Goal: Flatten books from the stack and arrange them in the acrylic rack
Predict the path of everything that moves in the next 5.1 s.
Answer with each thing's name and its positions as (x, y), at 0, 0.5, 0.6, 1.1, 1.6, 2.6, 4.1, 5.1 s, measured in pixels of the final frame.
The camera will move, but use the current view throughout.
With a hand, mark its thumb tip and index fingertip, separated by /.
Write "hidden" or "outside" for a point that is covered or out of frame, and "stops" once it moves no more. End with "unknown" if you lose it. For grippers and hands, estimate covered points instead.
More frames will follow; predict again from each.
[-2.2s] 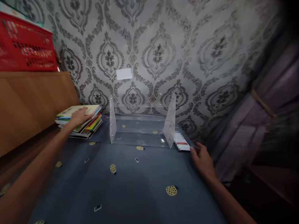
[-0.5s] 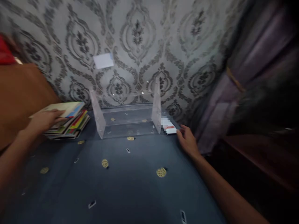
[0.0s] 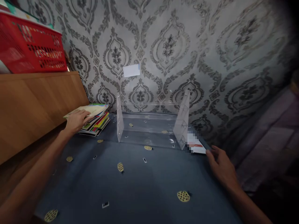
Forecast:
cream and green paperback book: (85, 112) (84, 114) (84, 116) (86, 138) (95, 158) (126, 170) (142, 171) (142, 172)
left hand: (92, 115)/(91, 115) (86, 122)/(91, 114) (87, 124)/(91, 115) (88, 152)/(95, 139) (107, 171)/(111, 160) (111, 168)/(112, 160) (137, 162)/(140, 155) (141, 166)/(142, 156)
right hand: (205, 149)/(209, 146) (205, 150)/(204, 148) (205, 150)/(204, 149) (204, 151)/(203, 150) (203, 152)/(201, 150) (145, 178)/(143, 163) (137, 170)/(139, 154) (156, 169)/(157, 156)

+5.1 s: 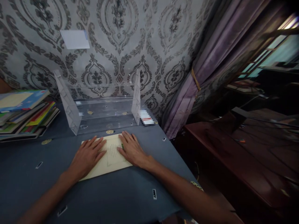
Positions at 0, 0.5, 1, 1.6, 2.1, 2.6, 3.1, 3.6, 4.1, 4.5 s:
left hand: (104, 151)/(105, 141) (92, 145)/(91, 143) (91, 146)/(91, 143) (91, 146)/(92, 144) (91, 145)/(93, 142) (91, 146)/(94, 141) (92, 147)/(96, 140) (96, 150)/(98, 142) (98, 152)/(100, 143) (97, 152)/(101, 144)

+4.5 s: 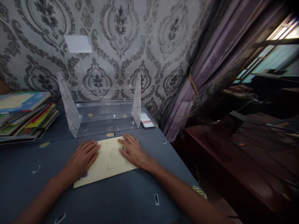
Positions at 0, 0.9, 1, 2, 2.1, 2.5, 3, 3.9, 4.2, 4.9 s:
cream and green paperback book: (105, 160) (105, 160) (105, 161) (105, 158) (105, 157) (107, 156) (104, 165) (106, 165) (104, 167) (104, 166)
left hand: (97, 155)/(101, 147) (98, 155)/(100, 147) (97, 155)/(100, 147) (110, 179)/(115, 158) (111, 179)/(115, 159) (110, 178)/(114, 162) (87, 174)/(98, 168) (95, 178)/(101, 164) (94, 174)/(102, 164) (118, 193)/(128, 183)
right hand: (120, 150)/(118, 141) (120, 150)/(118, 141) (120, 150)/(118, 141) (120, 150)/(118, 141) (120, 150)/(118, 141) (120, 150)/(119, 141) (123, 172)/(123, 176) (104, 146)/(104, 136) (112, 138)/(109, 135) (115, 136)/(110, 135)

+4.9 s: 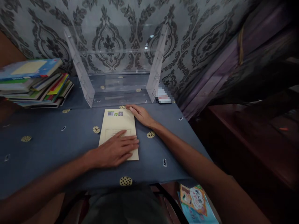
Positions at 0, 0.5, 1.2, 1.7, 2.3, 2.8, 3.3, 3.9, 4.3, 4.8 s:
left hand: (131, 153)/(140, 147) (131, 164)/(137, 152) (126, 153)/(130, 143) (110, 125)/(107, 113) (116, 120)/(112, 115) (111, 116)/(109, 116) (109, 118)/(107, 119) stops
right hand: (129, 107)/(124, 107) (124, 117)/(120, 113) (123, 121)/(120, 114) (126, 119)/(124, 113) (126, 121)/(123, 115) (126, 122)/(123, 114) (125, 123)/(120, 117) (127, 119)/(123, 110) (110, 152)/(101, 143) (117, 168)/(108, 150)

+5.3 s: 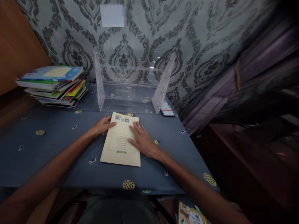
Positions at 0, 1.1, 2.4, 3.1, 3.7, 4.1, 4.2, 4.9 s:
cream and green paperback book: (123, 138) (121, 137) (121, 132) (124, 138) stops
left hand: (118, 123)/(117, 122) (118, 125)/(118, 120) (106, 137)/(108, 135) (110, 140)/(116, 141) (116, 137)/(119, 136) (119, 128)/(121, 124) (119, 127)/(121, 123) (119, 125)/(122, 120)
right hand: (128, 139)/(128, 126) (125, 159)/(127, 139) (140, 127)/(137, 126) (112, 129)/(107, 122) (136, 126)/(134, 117) (132, 146)/(132, 128) (131, 153)/(133, 130) (132, 159)/(124, 146)

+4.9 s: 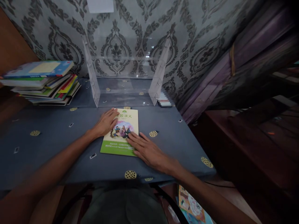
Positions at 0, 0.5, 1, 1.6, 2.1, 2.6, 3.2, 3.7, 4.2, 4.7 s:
cream and green paperback book: (121, 131) (122, 131) (120, 133) (115, 135) stops
left hand: (117, 120)/(120, 115) (117, 119)/(119, 115) (117, 120)/(120, 114) (139, 129)/(135, 119) (135, 130)/(135, 121) (133, 128)/(135, 122) (133, 126)/(133, 123) (132, 125)/(134, 116) (132, 128)/(134, 124) (115, 130)/(117, 123)
right hand: (133, 152)/(124, 140) (125, 134)/(120, 122) (134, 117)/(131, 111) (144, 109)/(139, 109) (144, 110)/(139, 110) (146, 112)/(141, 112) (146, 112)/(141, 111) (149, 111)/(143, 109) (142, 118)/(138, 120) (138, 119)/(133, 120)

